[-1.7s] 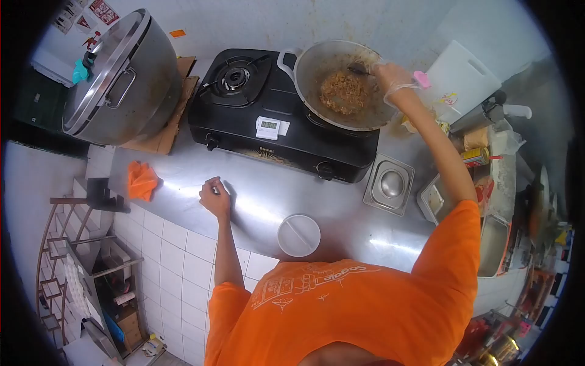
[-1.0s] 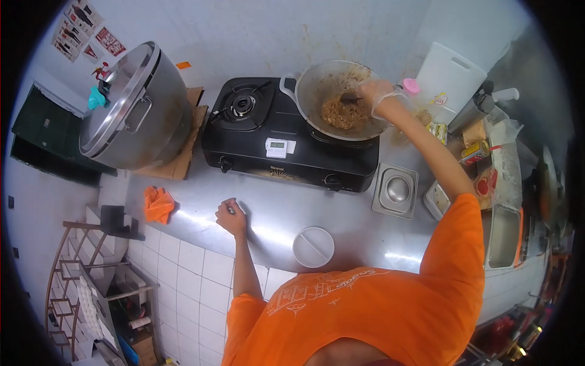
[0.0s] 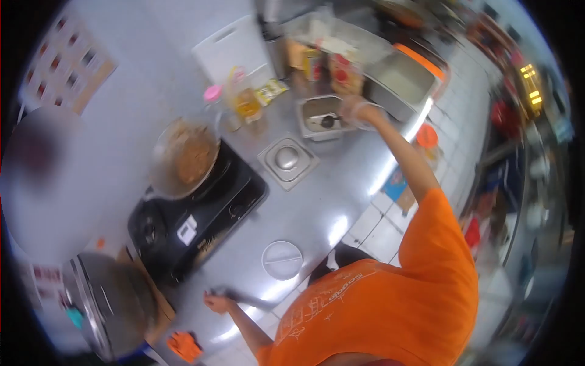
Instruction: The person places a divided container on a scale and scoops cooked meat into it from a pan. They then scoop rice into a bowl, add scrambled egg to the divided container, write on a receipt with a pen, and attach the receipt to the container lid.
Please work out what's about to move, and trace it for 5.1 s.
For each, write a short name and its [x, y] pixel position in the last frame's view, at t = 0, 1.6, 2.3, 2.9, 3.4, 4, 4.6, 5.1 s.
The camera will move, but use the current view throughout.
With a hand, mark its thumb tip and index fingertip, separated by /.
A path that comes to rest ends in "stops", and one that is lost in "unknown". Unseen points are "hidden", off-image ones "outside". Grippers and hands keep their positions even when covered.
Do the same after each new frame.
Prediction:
left hand: [205, 297]/[204, 291] [467, 287]/[466, 284] [530, 306]/[526, 306] [551, 271]/[548, 272] [524, 266]/[520, 267] [533, 244]/[531, 244] [541, 222]/[540, 223] [547, 241]/[546, 242]
right hand: [345, 111]/[346, 112] outside [479, 356]/[478, 358] [509, 320]/[507, 321] [531, 291]/[530, 292] [545, 227]/[544, 225] [546, 192]/[545, 193] unknown

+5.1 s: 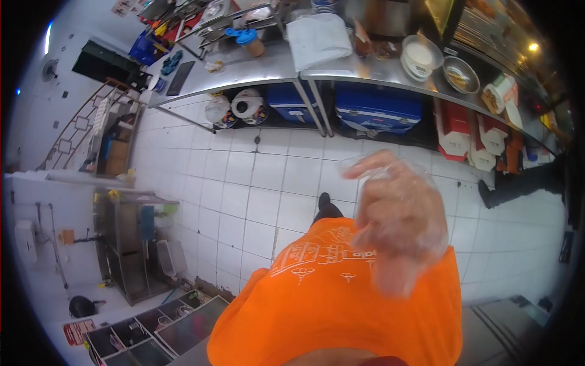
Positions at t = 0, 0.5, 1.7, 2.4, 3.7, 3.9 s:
white digital kitchen scale: [417, 66] [417, 66] [417, 66] [419, 66] [222, 80] [159, 119]
translucent plastic bowl: [422, 52] [422, 52] [423, 54] [420, 53] [403, 51] [403, 51]
left hand: [267, 266]/[269, 268] [315, 200]/[315, 200] [414, 37]/[410, 40] [411, 37]/[411, 41] [208, 95]/[211, 91] [155, 133]/[160, 130]
right hand: [372, 291]/[373, 238] [470, 230]/[460, 217] [421, 75]/[426, 81] [426, 72]/[426, 74] [246, 77]/[247, 73] [175, 110]/[177, 108]

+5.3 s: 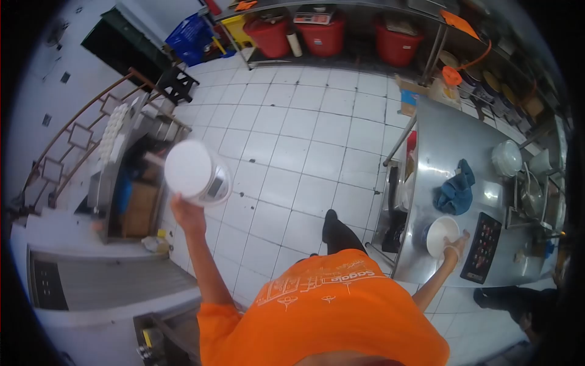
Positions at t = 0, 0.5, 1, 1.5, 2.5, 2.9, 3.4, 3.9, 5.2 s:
white digital kitchen scale: [197, 172] [258, 55] [335, 11] [345, 2] stops
left hand: [175, 196]/[182, 181] [243, 50]/[248, 52] [325, 2]/[326, 5] outside outside outside outside outside outside
right hand: [447, 239]/[467, 229] [449, 125]/[456, 109] [350, 6]/[349, 9] outside outside outside outside outside outside

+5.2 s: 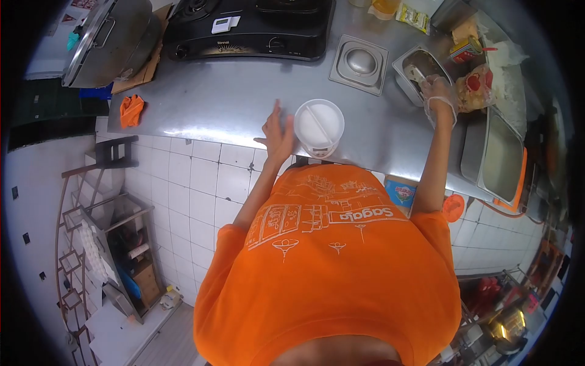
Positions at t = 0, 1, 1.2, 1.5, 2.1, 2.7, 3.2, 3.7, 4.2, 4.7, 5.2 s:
black serving spoon: [424, 84] [421, 87] [425, 86] [429, 86] [435, 85] outside outside outside outside outside outside
round white divided container: [319, 124] [319, 124] [319, 124] [319, 124] [316, 122] [273, 77] [279, 86] [269, 90] [250, 44] [238, 31] [245, 13]
black stove knob: [275, 45] [275, 45] [275, 45] [275, 45] [275, 45] [275, 45] [275, 45] [278, 48] [274, 46] [269, 43] [264, 41]
left hand: [293, 120]/[276, 105] [325, 154]/[271, 145] [324, 153]/[270, 144] [324, 153]/[270, 144] [303, 131]/[285, 112] [264, 50]/[274, 57] [272, 54]/[281, 61] [289, 57]/[279, 60] [229, 28]/[236, 35] [212, 27]/[224, 26] [218, 12]/[229, 9]
right hand: [426, 83]/[430, 79] [428, 89]/[429, 83] [432, 91]/[434, 82] [436, 93]/[437, 85] [445, 97]/[447, 88] outside outside outside outside outside outside

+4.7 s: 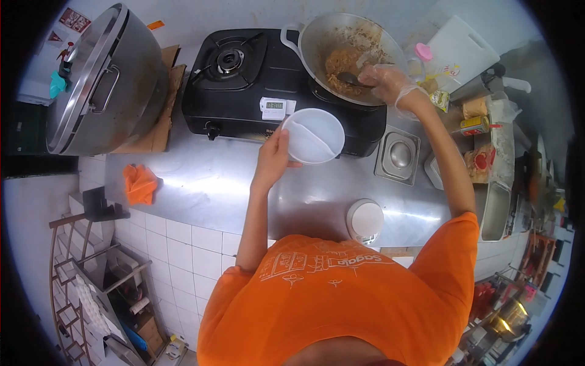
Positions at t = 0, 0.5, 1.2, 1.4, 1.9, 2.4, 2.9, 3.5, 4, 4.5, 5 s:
black serving spoon: [355, 81] [357, 87] [380, 70] [376, 79] [357, 94] [381, 63] [343, 82] [367, 48] [342, 73] [347, 85] [361, 74]
round white divided container: [312, 136] [323, 116] [326, 116] [326, 117] [324, 118] [323, 118] [314, 112] [313, 112] [316, 113] [320, 116] [320, 116]
left hand: [285, 129]/[289, 121] [297, 110]/[300, 101] [299, 116]/[301, 102] [299, 118]/[301, 102] [297, 122]/[299, 106] [294, 121]/[298, 106] [285, 116]/[288, 103] [284, 115]/[288, 102] [287, 115]/[291, 102] [291, 118]/[295, 106] [292, 119]/[296, 105]
right hand: [378, 88]/[365, 77] [388, 98]/[376, 87] [405, 80]/[394, 72] [396, 84]/[387, 80] [391, 108]/[382, 101] [393, 73]/[390, 72] [372, 97]/[363, 90] [382, 64]/[374, 57] [370, 83]/[360, 77] [380, 99]/[369, 92] [388, 89]/[378, 81]

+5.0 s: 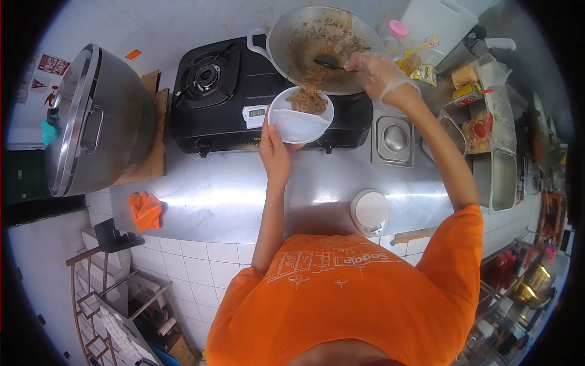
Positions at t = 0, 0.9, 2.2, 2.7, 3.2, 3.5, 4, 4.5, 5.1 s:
black serving spoon: [333, 64] [322, 61] [319, 103] [356, 161] [441, 204] [442, 218] [432, 216] [390, 206] [365, 124]
round white divided container: [301, 114] [299, 114] [306, 120] [330, 158] [371, 209] [369, 209] [369, 209] [366, 204] [342, 125]
left hand: [271, 124]/[274, 109] [268, 123]/[271, 108] [276, 133]/[278, 116] [302, 173]/[301, 151] [360, 223]/[354, 205] [346, 221]/[334, 207] [334, 223]/[327, 209] [349, 201]/[347, 195] [305, 112]/[309, 111]
right hand: [363, 74]/[352, 68] [347, 67]/[337, 61] [355, 122]/[339, 112] [390, 168]/[376, 163] [456, 220]/[452, 216] [452, 235]/[451, 229] [440, 233]/[439, 226] [409, 216]/[404, 211] [399, 135]/[393, 128]

